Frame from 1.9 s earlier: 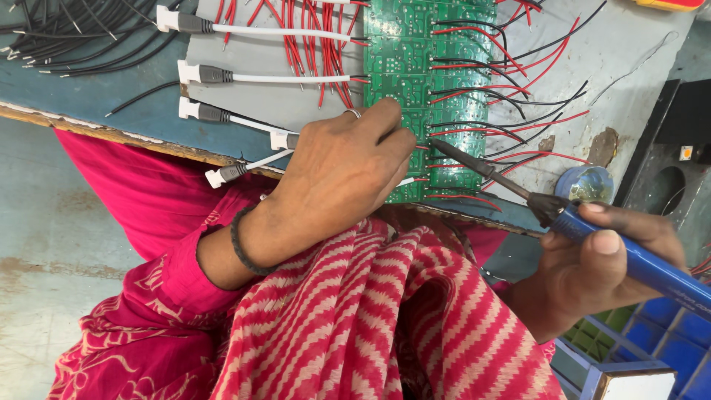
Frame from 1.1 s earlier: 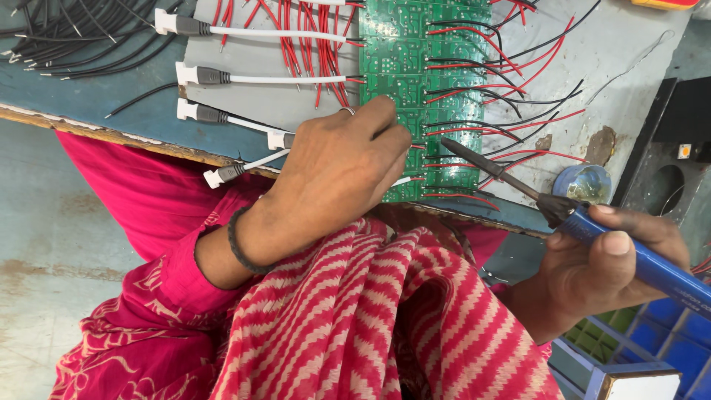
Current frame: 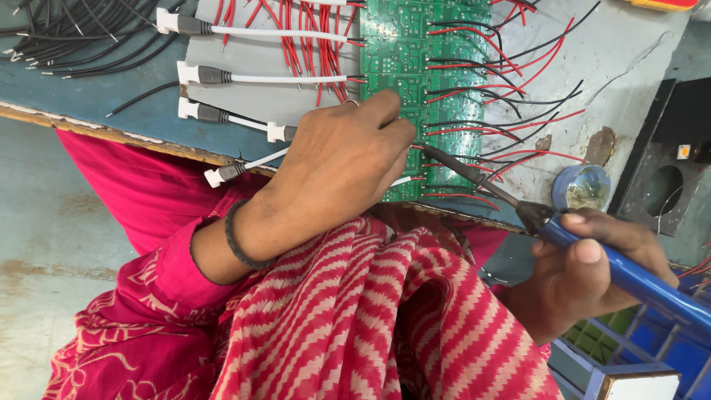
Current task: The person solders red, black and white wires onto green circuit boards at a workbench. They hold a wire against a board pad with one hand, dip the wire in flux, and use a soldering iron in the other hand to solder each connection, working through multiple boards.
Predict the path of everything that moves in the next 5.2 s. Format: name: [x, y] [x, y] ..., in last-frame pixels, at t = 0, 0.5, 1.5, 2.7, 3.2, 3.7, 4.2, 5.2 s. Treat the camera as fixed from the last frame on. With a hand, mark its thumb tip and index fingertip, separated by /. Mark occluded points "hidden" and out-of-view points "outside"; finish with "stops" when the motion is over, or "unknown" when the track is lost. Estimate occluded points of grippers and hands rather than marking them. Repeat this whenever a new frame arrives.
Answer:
blue soldering iron: [560, 231] [606, 240] [638, 205] [647, 203] [676, 241] [607, 231] [568, 230] [570, 237]
white cable with connector: [287, 133] [286, 134] [264, 142] [268, 140] [273, 138] [290, 130] [292, 136] [297, 139]
left hand: [400, 147]/[392, 141] [399, 145]/[391, 141] [382, 154]/[373, 150] [394, 152]/[376, 148] [403, 148]/[383, 138] [412, 142]/[396, 125] [412, 144]/[400, 126] [408, 144]/[404, 133]
right hand: [595, 241]/[624, 232] [664, 258]/[647, 243] [665, 207]/[659, 198] [679, 207]/[670, 197] outside/[694, 244] [660, 253]/[639, 233] [605, 245]/[613, 234] [612, 248]/[616, 234]

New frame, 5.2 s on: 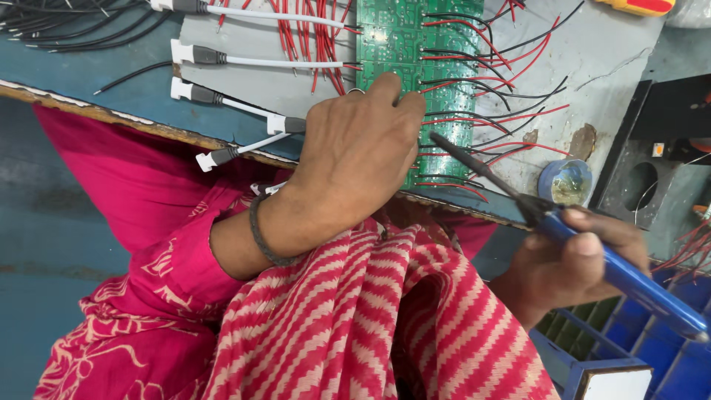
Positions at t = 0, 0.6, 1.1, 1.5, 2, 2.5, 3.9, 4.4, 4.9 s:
blue soldering iron: [558, 228] [548, 221] [570, 223] [548, 218] [560, 221] [548, 217] [594, 236] [541, 220] [526, 211]
white cable with connector: [292, 126] [294, 124] [296, 122] [295, 122] [295, 120] [296, 122] [290, 114] [289, 107] [291, 106]
left hand: [404, 134]/[401, 122] [405, 135]/[402, 121] [404, 133]/[405, 119] [403, 135]/[405, 118] [404, 138]/[407, 120] [403, 136]/[407, 119] [402, 131]/[397, 117] [398, 125]/[394, 113] [395, 121]/[392, 116]
right hand: [599, 236]/[601, 225] [582, 229]/[607, 218] [611, 236]/[624, 228] [583, 223]/[622, 219] [598, 229]/[622, 222] [581, 224]/[617, 221] [634, 258]/[622, 239] [569, 232]/[576, 220] [553, 222]/[552, 213]

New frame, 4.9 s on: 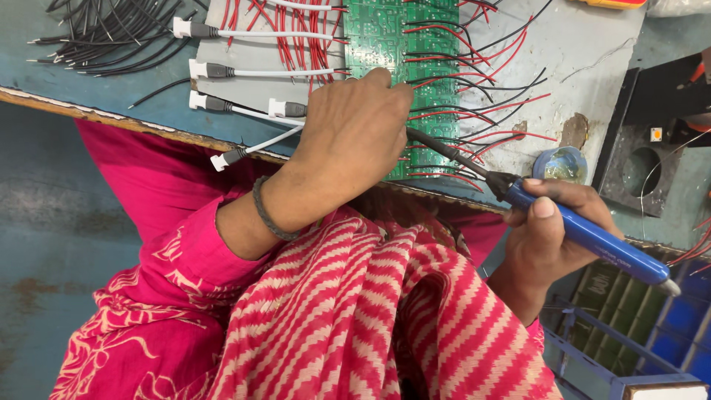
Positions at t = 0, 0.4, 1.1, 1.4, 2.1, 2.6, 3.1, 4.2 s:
blue soldering iron: [524, 197] [540, 200] [535, 199] [535, 200] [550, 203] [579, 207] [588, 209] [582, 163]
white cable with connector: [293, 109] [294, 108] [294, 107] [293, 110] [291, 111] [289, 114] [374, 139] [365, 158]
left hand: [389, 118]/[387, 113] [391, 117]/[389, 113] [392, 119]/[390, 113] [390, 119]/[388, 114] [390, 119]/[385, 116] [391, 122]/[382, 112] [369, 143]/[363, 136] [327, 180]/[328, 170]
right hand: [550, 203]/[552, 197] [568, 204]/[599, 194] [562, 204]/[583, 195] [560, 205]/[566, 197] [583, 212]/[599, 202] [616, 223]/[622, 211] [621, 237]/[627, 215] [560, 209]/[602, 181]

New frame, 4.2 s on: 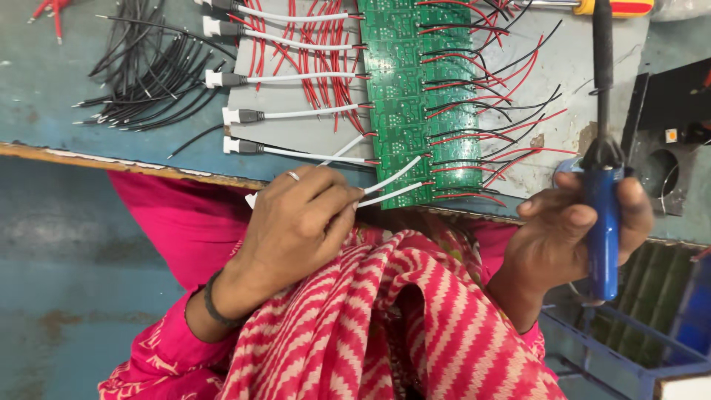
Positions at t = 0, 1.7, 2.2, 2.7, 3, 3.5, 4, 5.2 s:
blue soldering iron: [601, 172] [609, 245] [610, 235] [595, 198] [611, 201] [568, 206] [627, 229] [608, 229]
white cable with connector: hidden hidden hidden hidden [430, 172] [445, 186] [468, 208] [418, 167]
small round blue flux tin: [571, 172] [571, 172] [571, 172] [571, 172] [571, 172] [571, 172] [571, 172] [543, 221]
right hand: [584, 218]/[622, 188] [610, 229]/[586, 200] [606, 234]/[583, 207] [579, 241]/[612, 217] [520, 222]/[599, 225] [480, 224]/[555, 227] [508, 216]/[604, 232] [480, 237]/[597, 245]

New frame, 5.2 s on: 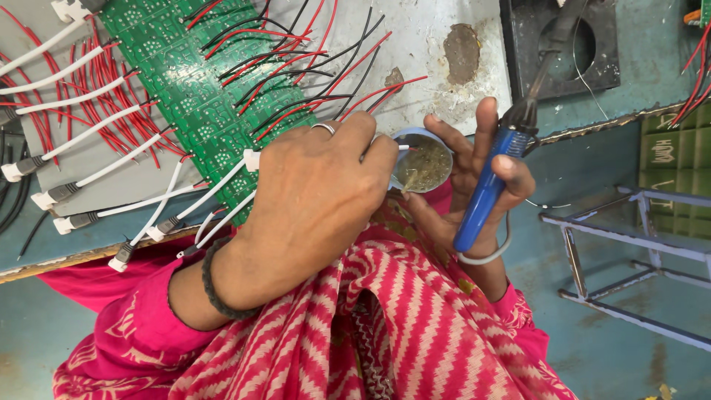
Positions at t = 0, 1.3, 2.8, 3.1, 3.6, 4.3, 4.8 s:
blue soldering iron: [513, 136] [559, 133] [610, 19] [621, 66] [592, 76] [591, 74] [579, 73]
white cable with connector: [256, 161] [180, 158] [207, 153] [203, 153] stops
small round blue flux tin: [421, 161] [456, 93] stops
left hand: [368, 173]/[368, 159] [185, 172]/[171, 160] [187, 173]/[183, 163] stops
right hand: [398, 196]/[491, 163] [487, 128]/[593, 103] [649, 33]/[600, 51] [665, 73]/[642, 57] [626, 77]/[619, 62] [628, 74]/[611, 61] [615, 73]/[600, 61]

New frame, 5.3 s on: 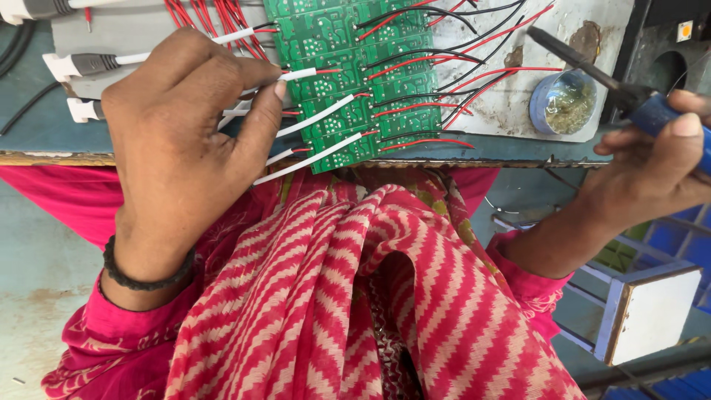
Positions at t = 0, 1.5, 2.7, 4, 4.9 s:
blue soldering iron: [655, 113] [678, 165] [572, 115] [567, 101] [556, 106]
white cable with connector: [290, 76] [157, 99] [176, 103] [180, 102] [177, 90]
left hand: [271, 90]/[264, 80] [322, 59]/[306, 56] [330, 61]/[312, 61] [330, 61]/[311, 64] [327, 56]/[315, 59]
right hand: [696, 129]/[682, 110] [709, 187]/[681, 166] [623, 126]/[636, 106] [616, 105]/[649, 84] [598, 111]/[638, 89]

